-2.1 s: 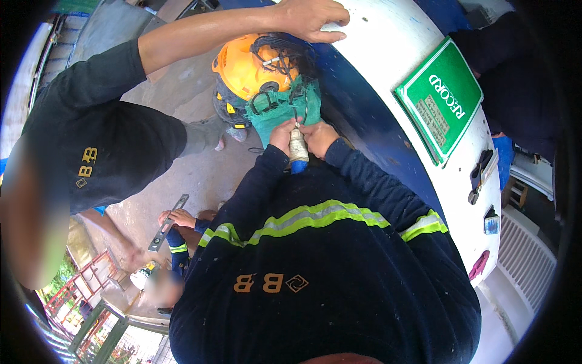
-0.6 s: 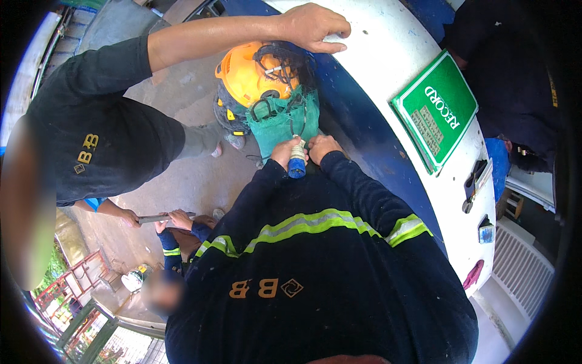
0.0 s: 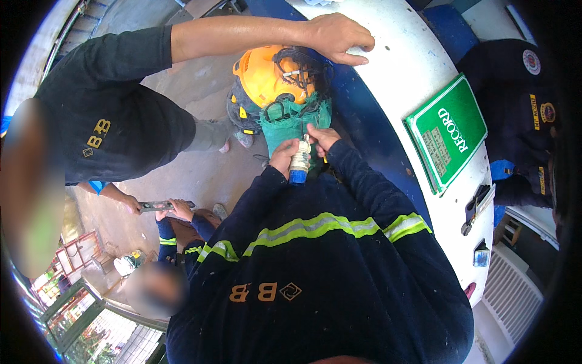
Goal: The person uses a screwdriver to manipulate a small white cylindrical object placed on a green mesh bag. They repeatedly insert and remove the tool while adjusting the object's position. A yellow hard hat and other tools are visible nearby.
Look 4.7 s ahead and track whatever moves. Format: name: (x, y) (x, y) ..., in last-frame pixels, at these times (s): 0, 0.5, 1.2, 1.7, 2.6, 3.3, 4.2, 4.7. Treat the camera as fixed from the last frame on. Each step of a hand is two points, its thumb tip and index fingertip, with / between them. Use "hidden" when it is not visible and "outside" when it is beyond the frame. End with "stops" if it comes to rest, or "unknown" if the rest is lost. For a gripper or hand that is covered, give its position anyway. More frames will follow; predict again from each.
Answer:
white and blue industrial plug: (300, 162) (296, 161) (301, 162) (299, 153) (293, 156) (319, 158) (325, 158) (326, 156)
yellow-handled screwdriver: (324, 155) (329, 153) (317, 157) (317, 113) (312, 94) (334, 189) (337, 190) hidden
white plug cap nut: (305, 145) (299, 142) hidden hidden (295, 136) (313, 143) (318, 143) hidden
black power cable: (305, 126) (300, 125) (305, 123) (300, 123) (291, 122) (310, 125) stops
left hand: (295, 141)/(302, 142) (291, 138)/(299, 141) (302, 138)/(304, 139) (292, 129)/(303, 132) (284, 130)/(298, 135) (313, 126)/(314, 131) (321, 132)/(322, 137) (326, 138)/(325, 140)
right hand: (309, 130)/(310, 138) (321, 133)/(320, 137) (309, 129)/(308, 140) (307, 118)/(310, 122) (304, 96)/(310, 103) (315, 167)/(321, 171) (321, 171)/(326, 173) (317, 164)/(330, 169)

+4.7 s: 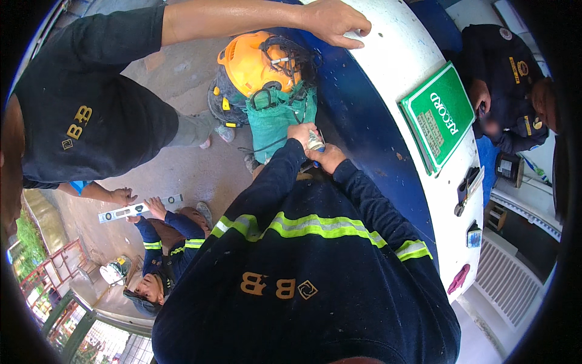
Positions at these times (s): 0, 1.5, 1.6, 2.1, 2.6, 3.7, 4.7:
white and blue industrial plug: (315, 143) (310, 146) (310, 145) (312, 142) (308, 137) (302, 135) (287, 122)
yellow-handled screwdriver: hidden hidden hidden (325, 148) (326, 155) (325, 159) (323, 136)
black power cable: (298, 116) (293, 116) (294, 115) (292, 113) (290, 106) hidden hidden
left hand: (313, 125)/(313, 127) (311, 130)/(312, 131) (311, 129)/(311, 130) (310, 120)/(310, 124) (300, 110)/(301, 116) (292, 109)/(293, 113) (282, 106)/(293, 110)
right hand: (306, 151)/(319, 156) (305, 159)/(321, 152) (304, 158)/(320, 148) (308, 154)/(314, 155) (310, 137)/(310, 147) (310, 135)/(309, 147) (331, 147)/(330, 138)

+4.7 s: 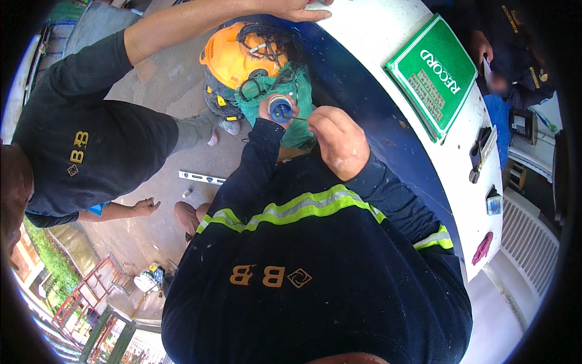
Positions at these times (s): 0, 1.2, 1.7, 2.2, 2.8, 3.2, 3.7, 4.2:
white and blue industrial plug: (280, 108) (285, 103) hidden hidden (290, 108) (304, 113) (308, 122) (303, 115)
yellow-handled screwdriver: (307, 120) (315, 108) (306, 118) (305, 116) (323, 123) hidden hidden hidden
right hand: (318, 130)/(314, 120) (320, 119)/(315, 108) (308, 128)/(303, 112) (316, 123)/(308, 111) (336, 124)/(328, 116) (303, 114)/(318, 106) (305, 131)/(317, 125) (311, 123)/(312, 130)

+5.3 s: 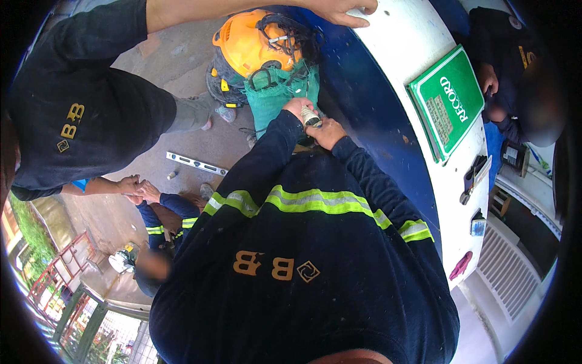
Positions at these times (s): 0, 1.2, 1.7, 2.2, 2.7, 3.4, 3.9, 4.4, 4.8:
white and blue industrial plug: (311, 118) (307, 113) (302, 112) (309, 117) (301, 112) (281, 128) (274, 128) (276, 126) (271, 116)
yellow-handled screwdriver: hidden (324, 131) hidden hidden hidden (302, 112) (291, 107) (292, 110) (284, 108)
white plug cap nut: hidden hidden hidden hidden hidden (282, 118) (276, 119) (277, 121) (273, 108)
black power cable: (291, 91) (289, 83) hidden hidden hidden (284, 103) (280, 108) (282, 107) (274, 99)
left hand: (308, 101)/(308, 102) (286, 89)/(304, 95) (285, 90)/(306, 97) (287, 89)/(301, 97) (287, 84)/(299, 93) (293, 133)/(284, 118) (281, 130)/(271, 115) (283, 126)/(274, 114) (279, 115)/(271, 102)
right hand: (306, 132)/(316, 130) (321, 106)/(312, 125) (300, 127)/(318, 106) (318, 133)/(323, 113) (305, 128)/(319, 121) (299, 102)/(299, 112) (279, 96)/(281, 100) (281, 92)/(281, 97) (273, 84)/(274, 90)

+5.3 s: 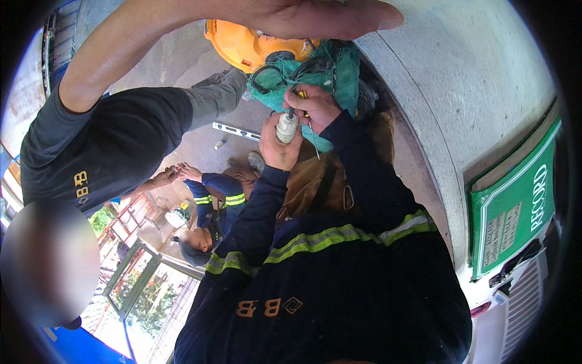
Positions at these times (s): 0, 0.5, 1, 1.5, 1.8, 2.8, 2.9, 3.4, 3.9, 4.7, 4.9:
white and blue industrial plug: (286, 130) (288, 127) (285, 134) (292, 140) (292, 160) (286, 147) (286, 146) (285, 143) (288, 140) (294, 118) (291, 117)
yellow-handled screwdriver: (307, 118) (309, 119) (307, 128) hidden hidden (315, 143) (315, 129) (315, 135) (315, 129) (324, 118) (311, 121)
white plug cap nut: (288, 121) (289, 117) (286, 123) (293, 141) (291, 142) (288, 125) (286, 121) (284, 117) (286, 113) (288, 86) (287, 89)
black power cable: (291, 108) (292, 106) (287, 112) (297, 120) (293, 124) (287, 118) (285, 117) (280, 118) (258, 133) (208, 184) (203, 178)
left hand: (298, 127)/(282, 116) (301, 125)/(284, 114) (297, 137)/(280, 123) (300, 144)/(279, 114) (305, 150)/(299, 123) (299, 141)/(275, 111) (298, 140)/(276, 111) (297, 137)/(286, 113) (297, 134)/(290, 114) (305, 129)/(299, 113) (301, 128)/(290, 116)
right hand: (288, 94)/(288, 99) (288, 91)/(290, 97) (285, 94)/(290, 108) (285, 127)/(304, 125) (287, 120)/(291, 121) (295, 116)/(294, 103) (298, 111)/(296, 100) (302, 105)/(298, 100) (300, 103)/(301, 98) (297, 82)/(298, 93) (286, 88)/(287, 93)

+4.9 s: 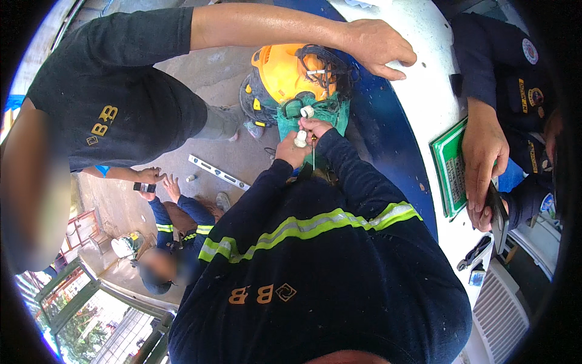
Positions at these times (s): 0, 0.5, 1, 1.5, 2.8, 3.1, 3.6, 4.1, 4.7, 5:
white and blue industrial plug: (300, 142) (305, 143) (304, 140) (298, 136) (298, 139) (298, 135) (310, 135) (307, 140) (296, 140) (292, 139)
yellow-handled screwdriver: (314, 147) (333, 136) (325, 113) (324, 136) (319, 142) hidden hidden hidden (317, 142) (314, 141)
black power cable: (303, 125) (313, 118) stops
right hand: (302, 119)/(300, 124) (339, 101)/(330, 109) (345, 90)/(339, 89) (334, 138)/(330, 134) (325, 148)/(325, 148) (326, 145)/(329, 144) (329, 145)/(329, 148) (329, 140)/(330, 139) (322, 142)/(320, 141) (316, 140)/(317, 140)

